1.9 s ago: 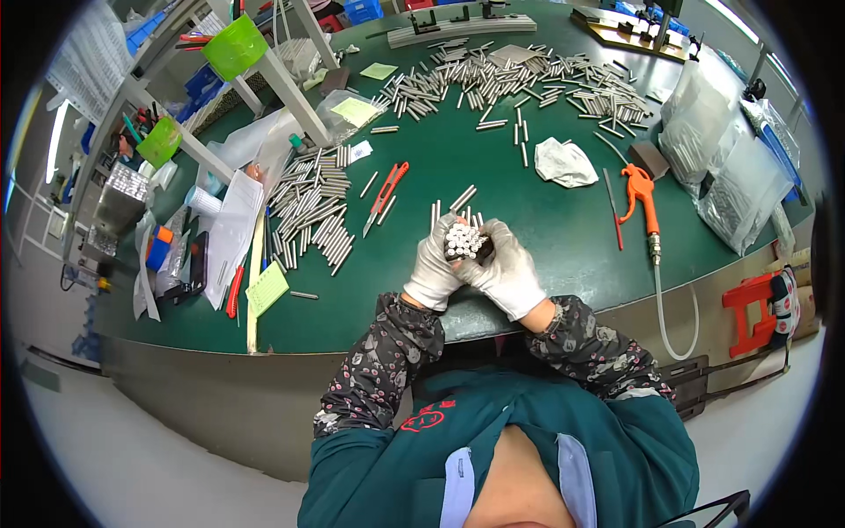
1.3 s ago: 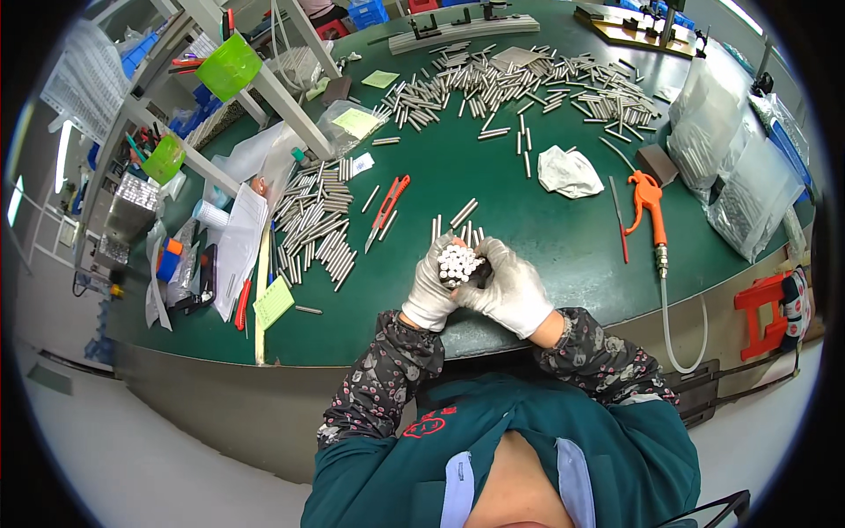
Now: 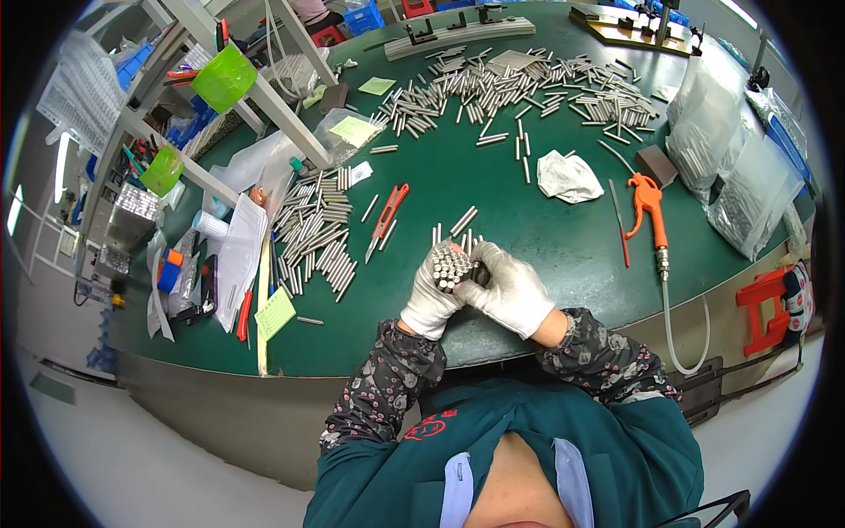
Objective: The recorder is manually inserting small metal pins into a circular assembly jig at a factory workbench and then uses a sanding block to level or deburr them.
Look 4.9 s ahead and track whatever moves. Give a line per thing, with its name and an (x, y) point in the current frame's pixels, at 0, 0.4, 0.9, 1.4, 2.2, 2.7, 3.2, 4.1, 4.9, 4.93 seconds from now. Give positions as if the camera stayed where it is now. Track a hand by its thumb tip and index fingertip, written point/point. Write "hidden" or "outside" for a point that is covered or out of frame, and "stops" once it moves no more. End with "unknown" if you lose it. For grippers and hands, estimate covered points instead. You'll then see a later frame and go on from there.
bundle of metal pins: (452, 268) (457, 270) (459, 271) (466, 275) (479, 277) (470, 271) stops
left hand: (484, 288)/(463, 249) (480, 294)/(469, 250) (483, 292)/(467, 237) (487, 296)/(477, 242) (496, 300)/(488, 243) (490, 293)/(480, 252) stops
right hand: (460, 289)/(473, 260) (472, 242)/(469, 231) (459, 250)/(454, 242) (459, 252)/(449, 248) (369, 216)/(370, 213) (460, 223)/(454, 224) (470, 248)/(463, 247) (475, 254)/(466, 248) stops

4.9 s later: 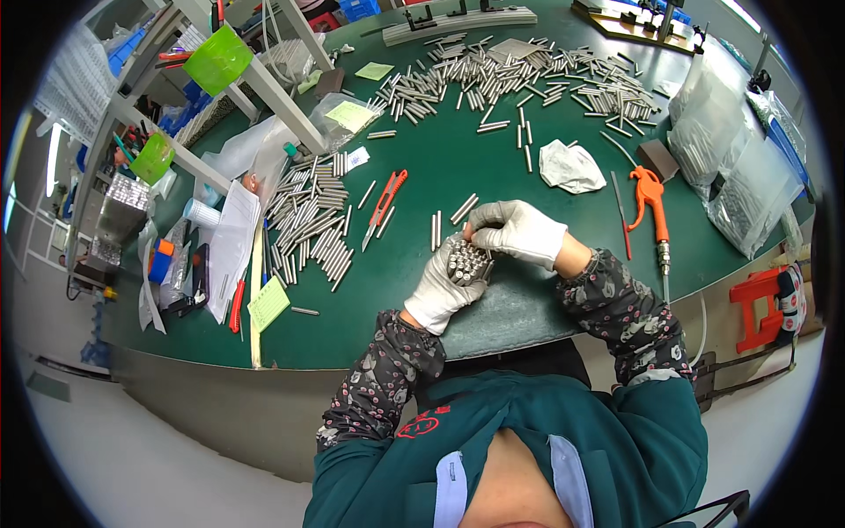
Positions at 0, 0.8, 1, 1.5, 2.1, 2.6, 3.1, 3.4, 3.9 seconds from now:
bundle of metal pins: (467, 263) (466, 264) (462, 263) (485, 257) (489, 250) (490, 248) (492, 250) (496, 246) (493, 261)
metal pin: hidden hidden hidden hidden hidden hidden hidden (455, 255) (365, 214)
left hand: (485, 287)/(477, 239) (486, 288)/(476, 241) (489, 281)/(483, 232) (500, 280)/(496, 231) (501, 275)/(497, 223) (504, 279)/(499, 225) (505, 280)/(501, 226) (504, 276)/(495, 220) (503, 284)/(499, 231)
right hand: (477, 241)/(467, 238) (487, 254)/(481, 247) (484, 256)/(476, 247) (492, 250)/(490, 247) (493, 242)/(494, 238) (499, 238)/(495, 232) (495, 249)/(489, 239) (502, 220)/(499, 216) (386, 197)/(392, 198)

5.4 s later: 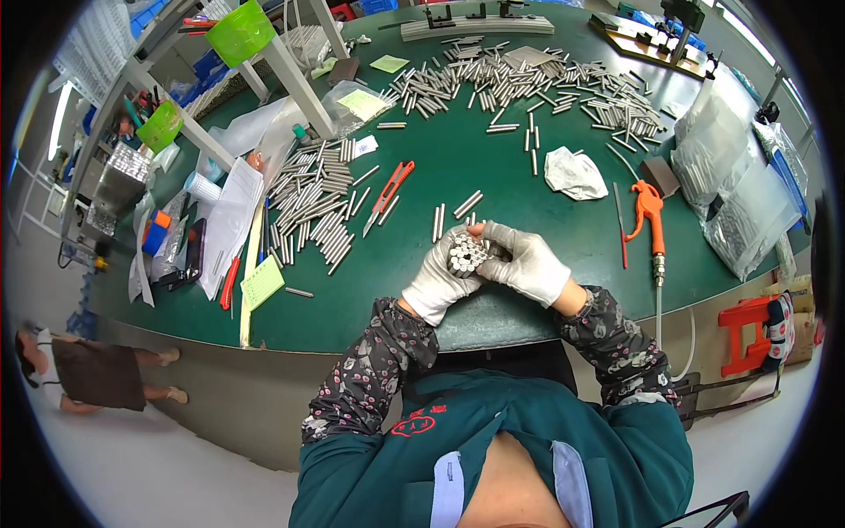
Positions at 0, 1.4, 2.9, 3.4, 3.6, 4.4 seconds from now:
bundle of metal pins: (467, 253) (467, 253) (482, 253) (488, 251) (490, 253) (443, 246)
metal pin: hidden hidden hidden (405, 186) (372, 201) (368, 214)
left hand: (485, 283)/(481, 230) (485, 283)/(481, 230) (494, 278)/(493, 231) (498, 279)/(498, 237) (500, 279)/(503, 227) (474, 268)/(475, 231)
right hand: (478, 267)/(473, 230) (478, 267)/(472, 231) (482, 225)/(481, 220) (432, 166)/(429, 160) (380, 183)/(383, 183) (460, 282)/(441, 222)

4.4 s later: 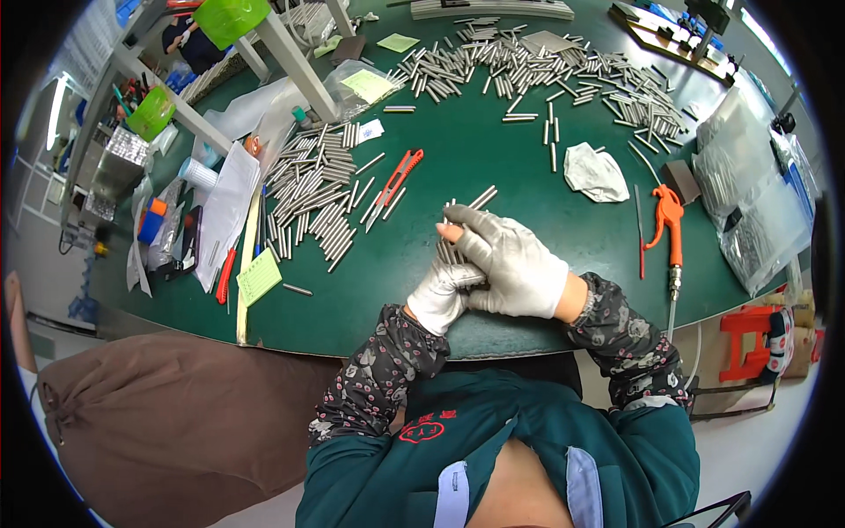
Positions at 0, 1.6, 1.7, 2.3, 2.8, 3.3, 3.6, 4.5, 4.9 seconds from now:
left hand: (484, 273)/(487, 231) (475, 264)/(465, 226) (478, 266)/(460, 224) (481, 268)/(461, 231) (482, 266)/(464, 236) (480, 268)/(461, 229) (481, 268)/(461, 230) (481, 267)/(461, 226) (476, 256)/(454, 222)
right hand: (468, 289)/(451, 224) (476, 268)/(468, 221) (478, 256)/(470, 229) (484, 256)/(481, 242) stops

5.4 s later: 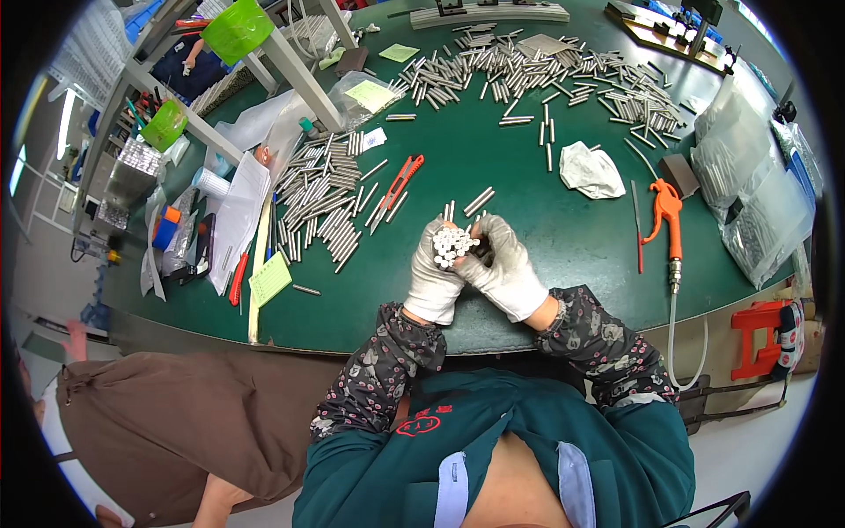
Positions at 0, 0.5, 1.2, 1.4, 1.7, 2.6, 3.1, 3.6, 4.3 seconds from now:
bundle of metal pins: (453, 246) (451, 247) (451, 246) (451, 245) (452, 252) (452, 253) (467, 269) (463, 264) (462, 259)
left hand: (454, 237)/(457, 227) (445, 234)/(450, 227) (472, 246)/(454, 229) (473, 250)/(455, 228) (476, 257)/(452, 229) (473, 256)/(455, 230) (478, 263)/(471, 246) (482, 266)/(472, 243) (486, 263)/(471, 244)
right hand: (452, 267)/(476, 237) (455, 275)/(473, 239) (457, 274)/(472, 236) (457, 272)/(472, 236) (457, 274)/(475, 242) (457, 276)/(477, 246) (475, 244)/(481, 245) stops

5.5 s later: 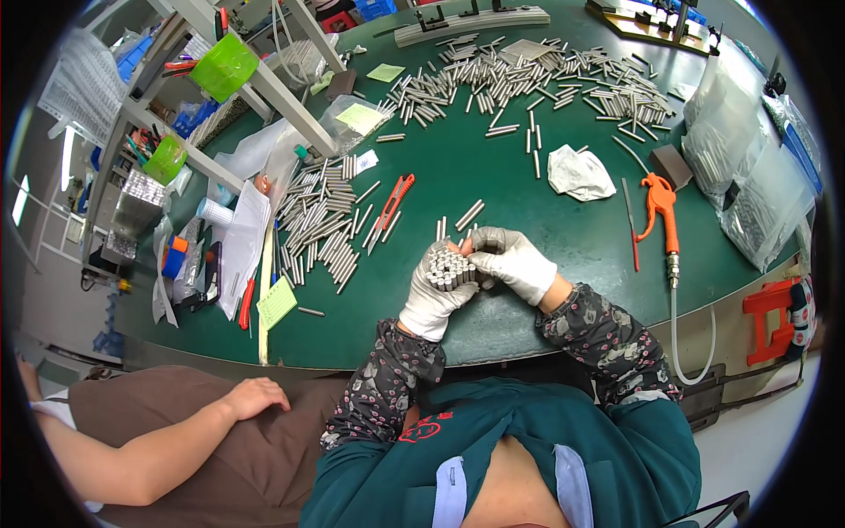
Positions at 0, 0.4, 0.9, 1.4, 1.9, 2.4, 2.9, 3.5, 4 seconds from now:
bundle of metal pins: (449, 268) (448, 269) (455, 271) (458, 270) (462, 265) (475, 269) (496, 280) (459, 259) (457, 267)
metal pin: hidden hidden hidden hidden (475, 244) (429, 204) (373, 240) stops
left hand: (476, 287)/(458, 251) (474, 291)/(458, 246) (478, 301)/(476, 250) (483, 298)/(482, 251) (487, 290)/(480, 249) (499, 301)/(495, 255) (512, 312)/(514, 269) (490, 278)/(465, 237) (483, 276)/(462, 243)
right hand: (469, 258)/(464, 253) (471, 261)/(464, 254) (478, 266)/(468, 255) (478, 256)/(473, 249) (483, 245)/(482, 240) (427, 184)/(432, 185) (355, 200)/(361, 192) (476, 272)/(469, 237) (473, 275)/(464, 244)

